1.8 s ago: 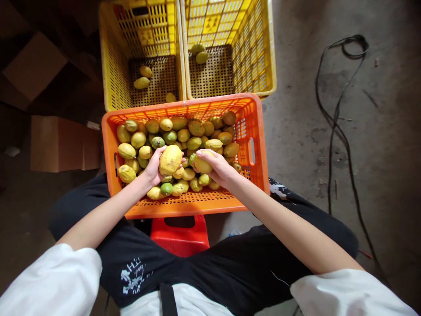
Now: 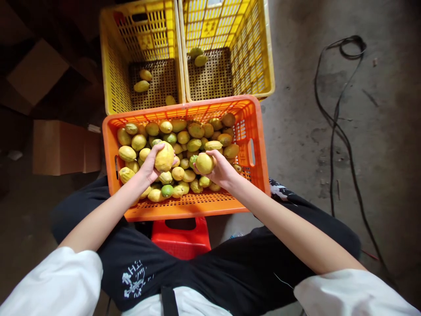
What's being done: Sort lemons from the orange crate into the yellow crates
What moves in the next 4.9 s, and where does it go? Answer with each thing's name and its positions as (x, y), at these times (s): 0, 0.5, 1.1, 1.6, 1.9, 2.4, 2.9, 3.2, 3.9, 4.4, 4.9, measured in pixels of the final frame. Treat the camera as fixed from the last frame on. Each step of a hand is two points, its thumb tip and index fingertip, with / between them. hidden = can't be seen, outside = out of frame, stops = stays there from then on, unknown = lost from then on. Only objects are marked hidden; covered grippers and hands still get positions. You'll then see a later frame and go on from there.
large bumpy yellow lemon: (164, 156) (165, 156) (168, 160) (170, 160) (172, 160) (171, 164) stops
left hand: (164, 142)/(167, 142) (162, 142)/(168, 139) (169, 146)/(173, 145) (166, 145)/(177, 145) (167, 148)/(177, 143) (176, 150)/(175, 151) (167, 148)/(175, 148) (167, 150)/(177, 148) (173, 147)/(175, 150) (174, 147)/(178, 152) (174, 151)/(173, 152)
right hand: (202, 150)/(204, 153) (199, 149)/(201, 153) (198, 145)/(197, 153) (196, 146)/(197, 151) (198, 144)/(197, 153) (197, 143)/(200, 151) (200, 147)/(203, 152) (199, 146)/(199, 153) (196, 148)/(199, 151) (195, 150)/(199, 152) (199, 149)/(201, 152)

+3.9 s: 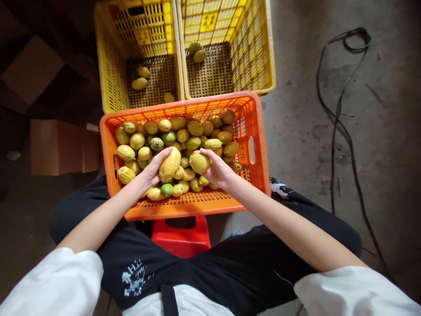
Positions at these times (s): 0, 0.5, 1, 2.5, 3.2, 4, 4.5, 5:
left hand: (171, 145)/(174, 148) (172, 146)/(177, 151) (172, 150)/(172, 151) (168, 149)/(178, 150) (173, 149)/(173, 152) (174, 145)/(177, 152) (175, 155)/(173, 155) unknown

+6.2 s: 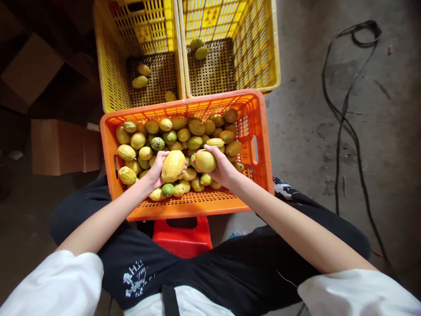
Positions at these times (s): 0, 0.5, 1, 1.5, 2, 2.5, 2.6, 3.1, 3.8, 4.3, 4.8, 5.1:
left hand: (169, 152)/(183, 151) (170, 151)/(183, 154) (173, 148)/(177, 148) (166, 145)/(177, 145) (168, 144)/(178, 147) (174, 150)/(176, 150) (168, 148)/(175, 149) (171, 149)/(176, 153) (174, 150)/(173, 152) (171, 144)/(181, 150) (168, 147)/(177, 150) (171, 146)/(175, 151)
right hand: (198, 141)/(200, 151) (193, 148)/(195, 154) (191, 151)/(197, 152) (190, 152)/(197, 153) (193, 149)/(195, 152) (190, 150)/(196, 151) (193, 148)/(197, 150) (189, 155)/(194, 152) (194, 151)/(196, 150) (189, 150)/(196, 151) (191, 145)/(195, 151) (194, 151)/(194, 153)

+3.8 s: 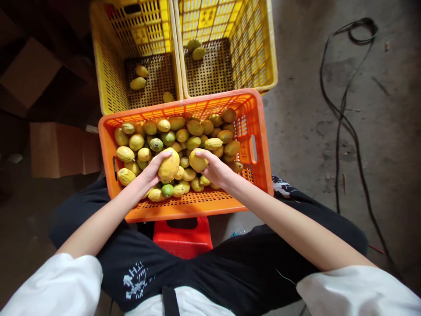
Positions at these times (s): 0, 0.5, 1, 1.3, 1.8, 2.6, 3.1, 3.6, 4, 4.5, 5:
left hand: (173, 151)/(171, 153) (170, 145)/(180, 150) (167, 148)/(176, 151) (170, 147)/(174, 152) (176, 154)/(172, 155) (172, 148)/(178, 152) (180, 155)/(175, 156) (174, 153)/(173, 155) (166, 151)/(177, 152) (164, 154)/(175, 151) (175, 152)/(175, 156)

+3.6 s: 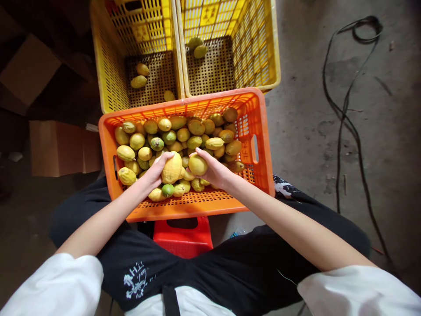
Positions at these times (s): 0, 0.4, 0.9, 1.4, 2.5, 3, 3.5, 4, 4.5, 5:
left hand: (175, 153)/(174, 154) (167, 150)/(178, 152) (164, 153)/(176, 150) (176, 152)/(176, 156) (169, 152)/(178, 153) (172, 150)/(178, 156) (173, 154)/(179, 156) (168, 154)/(179, 154) (175, 153)/(176, 154) (170, 147)/(176, 151)
right hand: (189, 146)/(192, 155) (193, 150)/(194, 153) (198, 152)/(192, 153) (194, 150)/(193, 155) (189, 153)/(194, 157) (187, 153)/(195, 155) (189, 152)/(195, 155) (193, 149)/(193, 155) (198, 148)/(194, 152) (192, 146)/(195, 155)

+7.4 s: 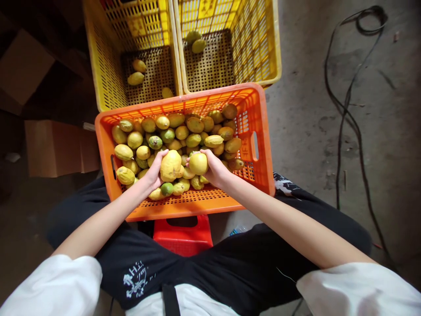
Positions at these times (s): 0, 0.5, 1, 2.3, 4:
left hand: (168, 149)/(177, 152) (166, 153)/(181, 155) (176, 156)/(179, 157) unknown
right hand: (198, 150)/(195, 153) (190, 146)/(194, 153) (184, 153)/(192, 155) stops

